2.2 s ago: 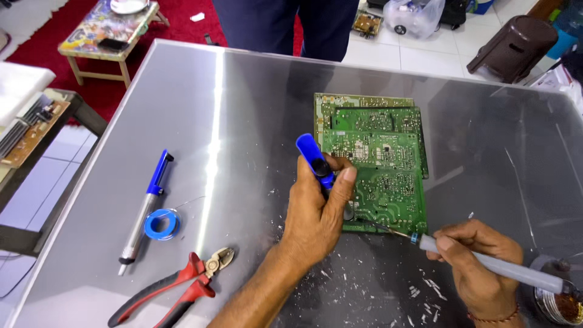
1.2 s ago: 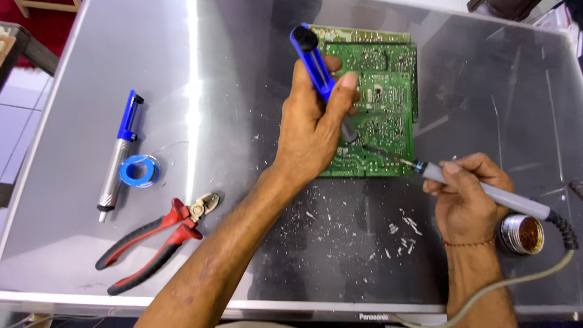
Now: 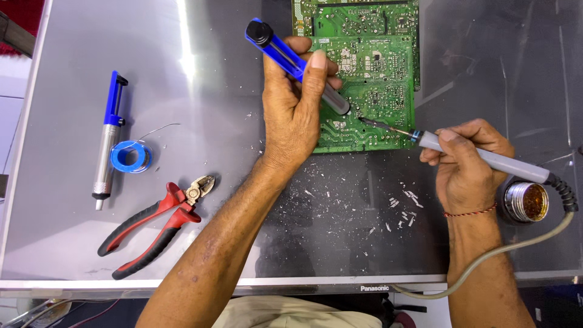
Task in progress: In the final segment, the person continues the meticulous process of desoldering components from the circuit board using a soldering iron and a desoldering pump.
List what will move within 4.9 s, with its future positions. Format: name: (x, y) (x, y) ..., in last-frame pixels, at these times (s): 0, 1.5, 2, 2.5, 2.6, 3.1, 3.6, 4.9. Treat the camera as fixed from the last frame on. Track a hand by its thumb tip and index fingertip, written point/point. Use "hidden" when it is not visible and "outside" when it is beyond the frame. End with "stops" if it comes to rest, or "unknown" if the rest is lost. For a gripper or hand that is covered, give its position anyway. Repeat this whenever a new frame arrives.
blue and silver desoldering pump: (299, 70) (295, 72) (312, 75) (318, 77) (320, 77) (278, 63) (303, 72) (305, 71)
left hand: (319, 61)/(310, 46) (295, 46)/(287, 36) (325, 65)/(307, 52) (334, 71)/(316, 57) (339, 73)/(321, 59) (283, 45)/(269, 39) (320, 63)/(302, 50) (323, 63)/(305, 46)
right hand: (443, 134)/(448, 140) (441, 134)/(444, 138) (442, 134)/(442, 139) (444, 136)/(447, 141) (456, 135)/(458, 137) (456, 135)/(457, 138) (450, 133)/(449, 138) (442, 130)/(443, 136)

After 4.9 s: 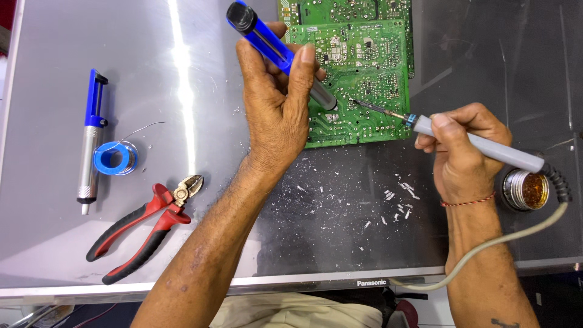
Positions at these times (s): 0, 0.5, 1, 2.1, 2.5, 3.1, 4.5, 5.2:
gray soldering iron: (456, 137) (458, 143) (438, 166) (461, 162) (473, 134) (460, 138) stops
left hand: (306, 51)/(286, 34) (303, 50)/(284, 33) (296, 48)/(278, 46) (300, 48)/(281, 33) (300, 50)/(280, 35) (302, 51)/(280, 34) (301, 51)/(279, 36) (304, 54)/(285, 35)
right hand: (437, 118)/(438, 125) (436, 125)/(440, 127) (418, 159)/(420, 160) (442, 156)/(437, 149) (457, 116)/(457, 125) (442, 120)/(444, 125) stops

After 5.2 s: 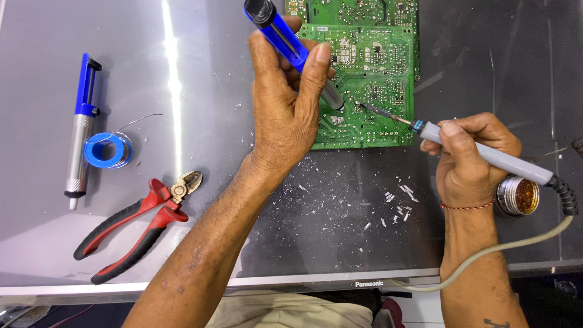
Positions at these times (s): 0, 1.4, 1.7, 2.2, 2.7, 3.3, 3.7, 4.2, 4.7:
gray soldering iron: (464, 145) (466, 84) (465, 79) (467, 88) (464, 101) (463, 94) stops
right hand: (447, 126)/(449, 132) (450, 69)/(457, 80) (445, 63)/(453, 74) (457, 75)/(457, 84) (450, 88)/(448, 90) (448, 78)/(451, 88) stops

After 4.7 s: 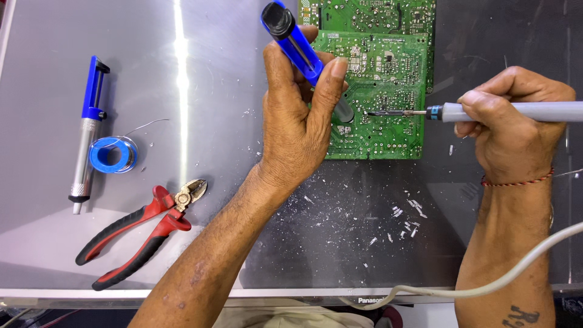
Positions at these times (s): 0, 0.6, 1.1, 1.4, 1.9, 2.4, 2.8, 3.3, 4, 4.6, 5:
blue and silver desoldering pump: (312, 69) (312, 69) (314, 69) (309, 68) (300, 81) (304, 91) (295, 72) (302, 68) (313, 74) (315, 77) (318, 78)
gray soldering iron: (483, 112) (483, 113) (477, 139) (485, 113) (488, 113) (490, 113) (486, 115) (484, 119) stops
left hand: (338, 64)/(317, 40) (339, 66)/(316, 38) (342, 66)/(318, 40) (335, 62)/(315, 38) (268, 30)/(313, 88) (284, 43)/(334, 35) (287, 42)/(295, 28) (326, 54)/(293, 22) (340, 65)/(305, 30) (344, 68)/(309, 30) (348, 69)/(313, 33)
right hand: (469, 96)/(469, 102) (467, 97)/(467, 101) (445, 114)/(449, 124) (467, 97)/(466, 102) (467, 98)/(466, 101) (467, 99)/(465, 104) stops

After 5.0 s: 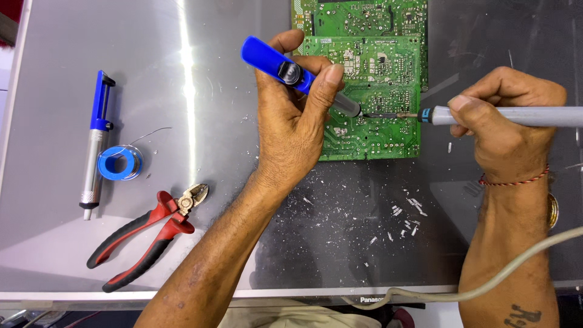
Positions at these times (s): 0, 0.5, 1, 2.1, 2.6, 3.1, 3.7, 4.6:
blue and silver desoldering pump: (307, 82) (316, 87) (269, 68) (294, 76) (294, 73) (286, 79) (272, 93) (286, 70)
left hand: (335, 73)/(300, 40) (346, 81)/(315, 47) (273, 45)/(250, 29) (318, 63)/(284, 38) (315, 62)/(283, 36) (289, 50)/(287, 38) (256, 69)/(273, 34) (291, 60)/(276, 40)

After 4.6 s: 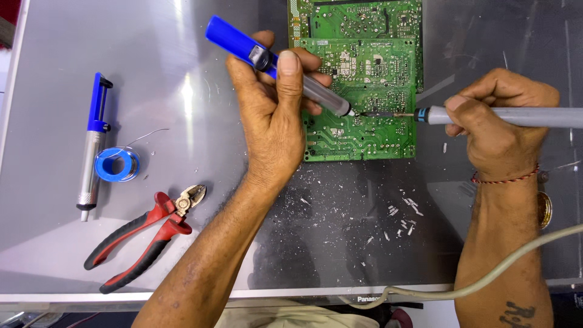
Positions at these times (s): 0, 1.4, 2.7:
blue and silver desoldering pump: (282, 71) (303, 78) (279, 77)
left hand: (287, 61)/(272, 42) (321, 76)/(301, 57) (277, 51)/(279, 48)

